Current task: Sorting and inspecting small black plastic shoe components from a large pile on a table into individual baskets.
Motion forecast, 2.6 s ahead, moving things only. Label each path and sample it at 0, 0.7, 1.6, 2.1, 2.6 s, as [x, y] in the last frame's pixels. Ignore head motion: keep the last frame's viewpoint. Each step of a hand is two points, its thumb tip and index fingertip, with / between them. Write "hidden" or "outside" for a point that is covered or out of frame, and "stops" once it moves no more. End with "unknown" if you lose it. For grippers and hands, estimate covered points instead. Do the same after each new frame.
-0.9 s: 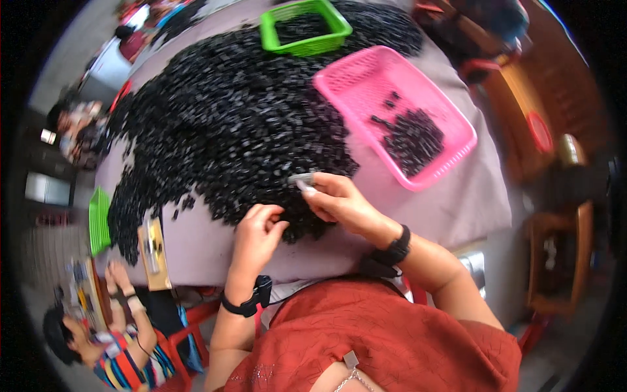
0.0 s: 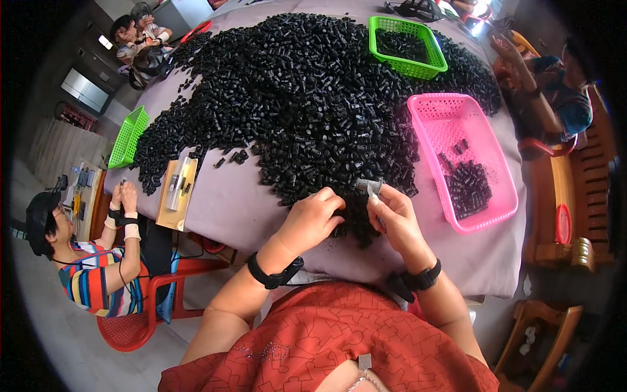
small metal trimming blade: [372, 193] [362, 204] [359, 210] [359, 209] [365, 201]
small black plastic shoe component: hidden [343, 191] [347, 203] stops
left hand: [339, 216]/[340, 207] [338, 191]/[345, 187] [339, 196]/[347, 194] [340, 196]/[347, 194] [344, 202]/[352, 196]
right hand: [371, 196]/[361, 189] [362, 210]/[357, 184] [359, 217]/[348, 192] [359, 215]/[348, 191] [363, 208]/[353, 199]

